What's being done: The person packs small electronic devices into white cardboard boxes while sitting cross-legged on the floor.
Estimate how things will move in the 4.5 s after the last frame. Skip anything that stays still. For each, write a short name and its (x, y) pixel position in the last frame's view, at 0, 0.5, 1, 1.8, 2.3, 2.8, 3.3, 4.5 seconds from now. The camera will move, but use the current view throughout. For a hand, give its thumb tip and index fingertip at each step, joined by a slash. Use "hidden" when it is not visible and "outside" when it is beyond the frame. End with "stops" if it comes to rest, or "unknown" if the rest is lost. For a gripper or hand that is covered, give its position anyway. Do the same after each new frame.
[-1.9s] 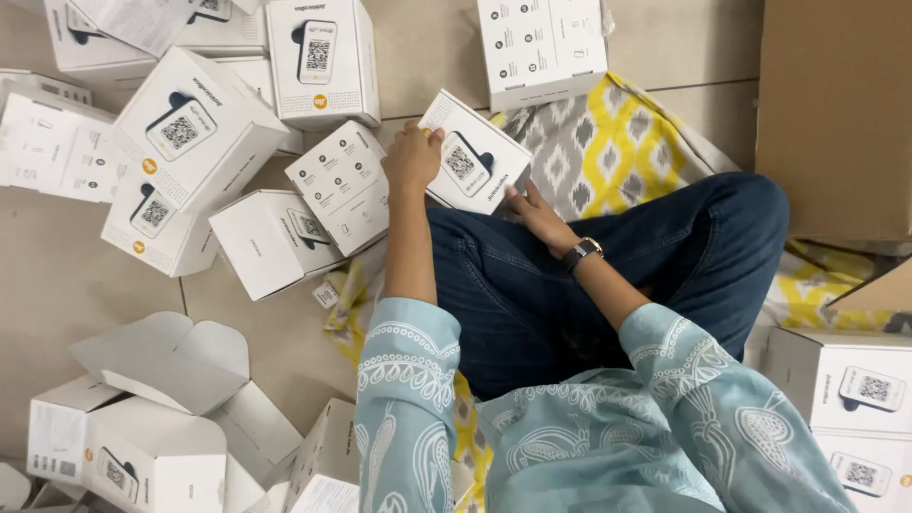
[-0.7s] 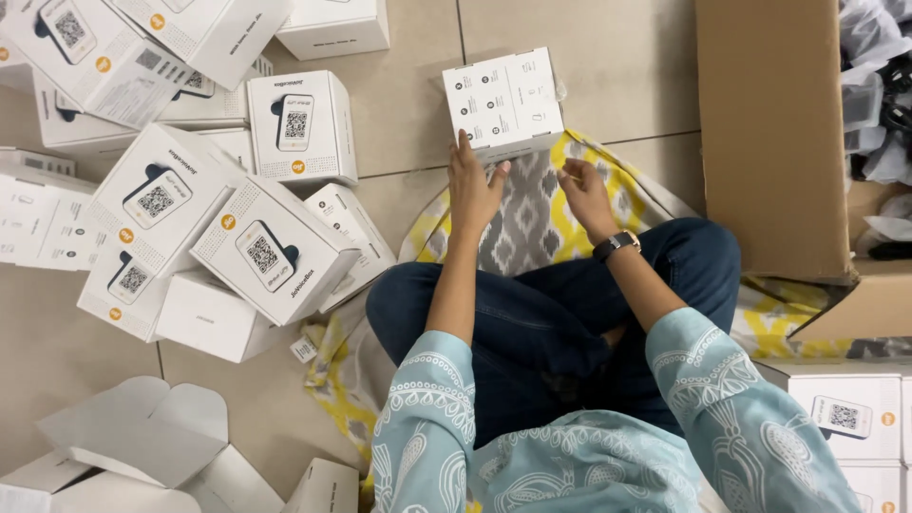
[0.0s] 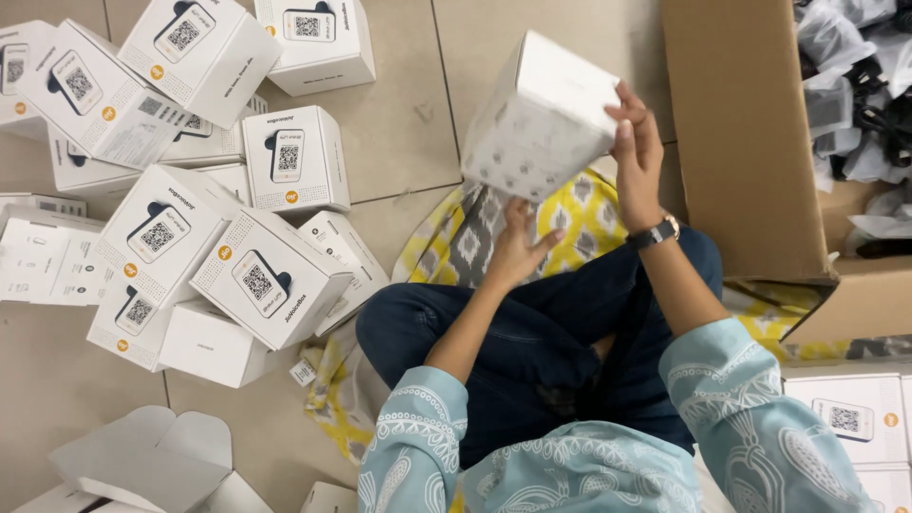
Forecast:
white product box with QR code picture: (542, 120) (538, 206) (562, 207) (534, 186) (537, 188) (541, 188) (543, 199) (524, 188)
left hand: (564, 231)/(521, 190) (590, 271)/(576, 259) (554, 249)/(558, 173) (536, 247)/(553, 196) (539, 242)/(551, 192) (554, 247)/(556, 219) (559, 238)/(553, 232) (562, 173)/(557, 155)
right hand: (618, 127)/(608, 112) (592, 212)/(586, 195) (563, 249)/(596, 191) (556, 247)/(586, 189) (557, 247)/(584, 193) (561, 248)/(585, 204) (539, 278)/(539, 256) (514, 262)/(531, 219)

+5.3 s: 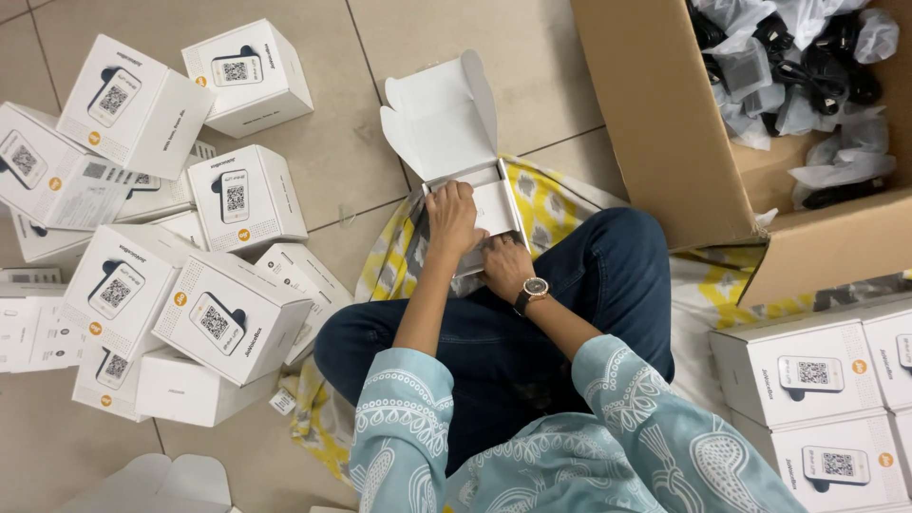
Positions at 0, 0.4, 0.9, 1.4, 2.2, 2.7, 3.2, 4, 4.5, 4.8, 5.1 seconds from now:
white product box with QR code picture: (473, 207) (474, 208) (472, 211) (473, 211) (479, 210) (481, 211) (481, 213) (486, 214) (487, 214) (488, 217) (493, 219)
left hand: (483, 234)/(465, 189) (480, 240)/(482, 235) (480, 243)/(483, 237) (485, 239)/(476, 214) (477, 224)/(459, 208) (477, 227)/(461, 210) (479, 228)/(462, 212) (483, 227)/(469, 212) stops

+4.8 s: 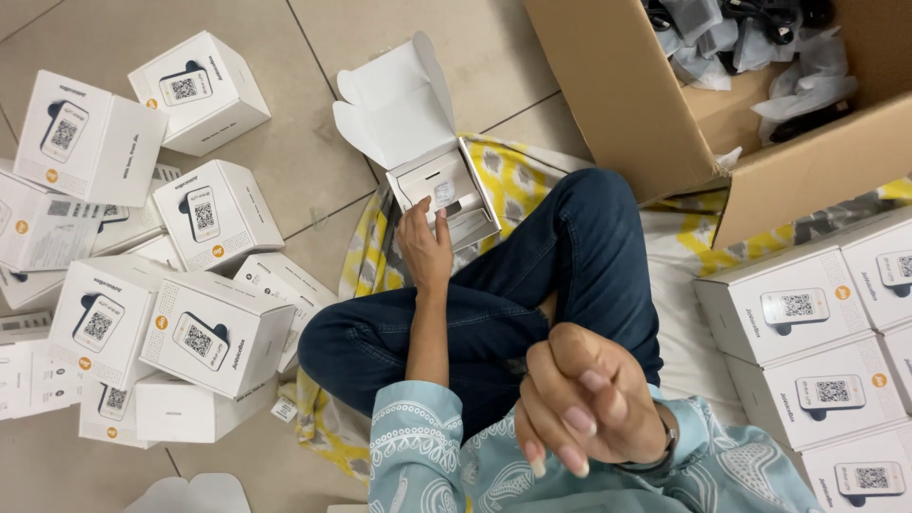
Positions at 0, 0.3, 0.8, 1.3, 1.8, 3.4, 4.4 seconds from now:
white product box with QR code picture: (442, 197) (443, 199) (444, 199) (419, 217) stops
left hand: (442, 212)/(427, 200) (441, 214)/(427, 201) (443, 214)/(429, 203) (474, 228)/(466, 213) (715, 478)/(763, 491) (693, 166)/(681, 164) (684, 172)/(681, 162)
right hand: (618, 369)/(607, 383) (748, 389)/(692, 403) outside outside/(744, 508) (706, 285)/(691, 277) (681, 57)/(696, 53) unknown

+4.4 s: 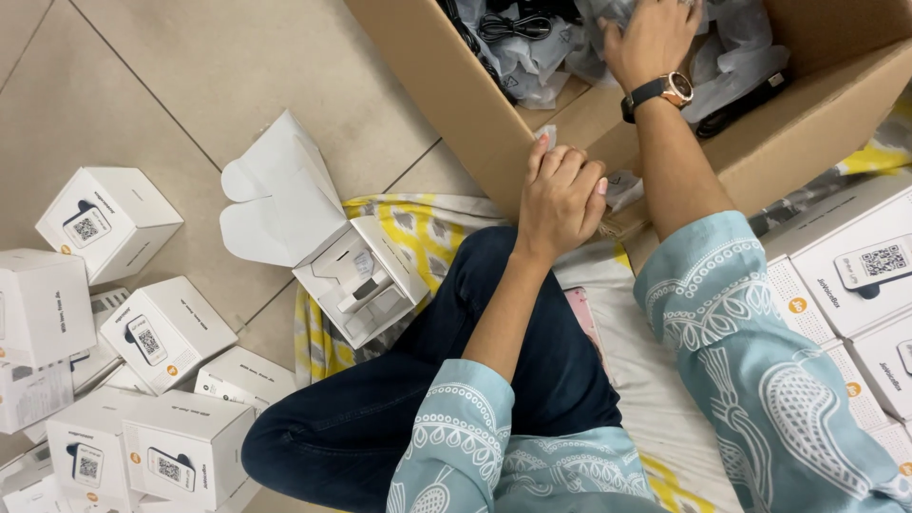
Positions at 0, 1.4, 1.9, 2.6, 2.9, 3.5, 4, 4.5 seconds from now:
white product box with QR code picture: (359, 281) (359, 281) (359, 281) (359, 281) (359, 281) (359, 281) (359, 281) (374, 267)
coiled black cable: hidden (359, 244) (370, 256) (381, 248) stops
power adapter in translucent wrapper: hidden (306, 311) (321, 319) (340, 292) (346, 294) (358, 296) (360, 301) (339, 297)
left hand: (603, 183)/(600, 171) (309, 304)/(330, 302) (313, 316)/(331, 304) (365, 318)/(299, 306) (388, 316)/(318, 297) (379, 315)/(349, 304) (381, 314)/(335, 291) (352, 300)/(314, 288)

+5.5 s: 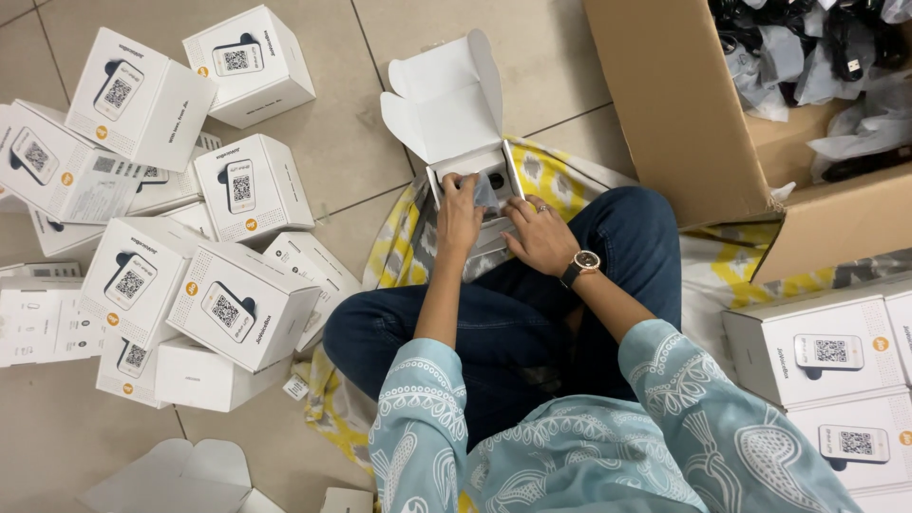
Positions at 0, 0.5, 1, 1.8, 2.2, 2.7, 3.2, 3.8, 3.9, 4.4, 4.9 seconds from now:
left hand: (484, 208)/(475, 174) (480, 201)/(464, 177) (485, 198)/(466, 166) (481, 200)/(469, 176) (490, 218)/(475, 204) (478, 204)/(477, 205) (476, 183)/(467, 177) (480, 213)/(482, 182) (475, 209)/(475, 178) (471, 205)/(471, 171) (465, 160)/(431, 143)
right hand: (504, 237)/(506, 209) (502, 236)/(504, 208) (503, 235)/(504, 206) (502, 238)/(502, 205) (505, 236)/(511, 188) (504, 238)/(525, 183) (506, 237)/(518, 189) (508, 235)/(519, 185) (508, 235)/(517, 186) (507, 235)/(513, 192) (506, 236)/(509, 200)

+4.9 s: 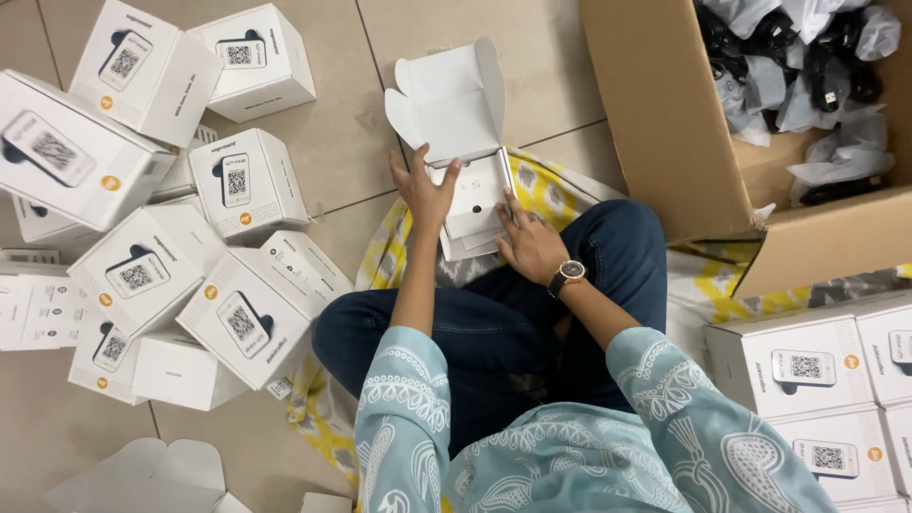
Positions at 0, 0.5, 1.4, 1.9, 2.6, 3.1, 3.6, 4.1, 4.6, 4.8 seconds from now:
white product box with QR code picture: (472, 201) (470, 202) (485, 200) (475, 208) (478, 206) (477, 206) (473, 199) (472, 188) (474, 184) (500, 189)
left hand: (459, 164)/(426, 146) (456, 203)/(430, 174) (461, 232)/(457, 217) (477, 294)/(477, 279) (483, 250)/(467, 238) (488, 258)/(457, 230) (485, 259)/(444, 221) (481, 243)/(444, 234) (454, 232)/(447, 218) (479, 254)/(469, 231)
right hand: (497, 242)/(500, 207) (495, 242)/(502, 205) (529, 224)/(528, 219) (577, 185)/(568, 164) (492, 229)/(526, 195) (492, 229)/(517, 211) (495, 246)/(512, 213) (497, 239)/(517, 221) (521, 222)/(521, 202) (560, 238)/(572, 205)

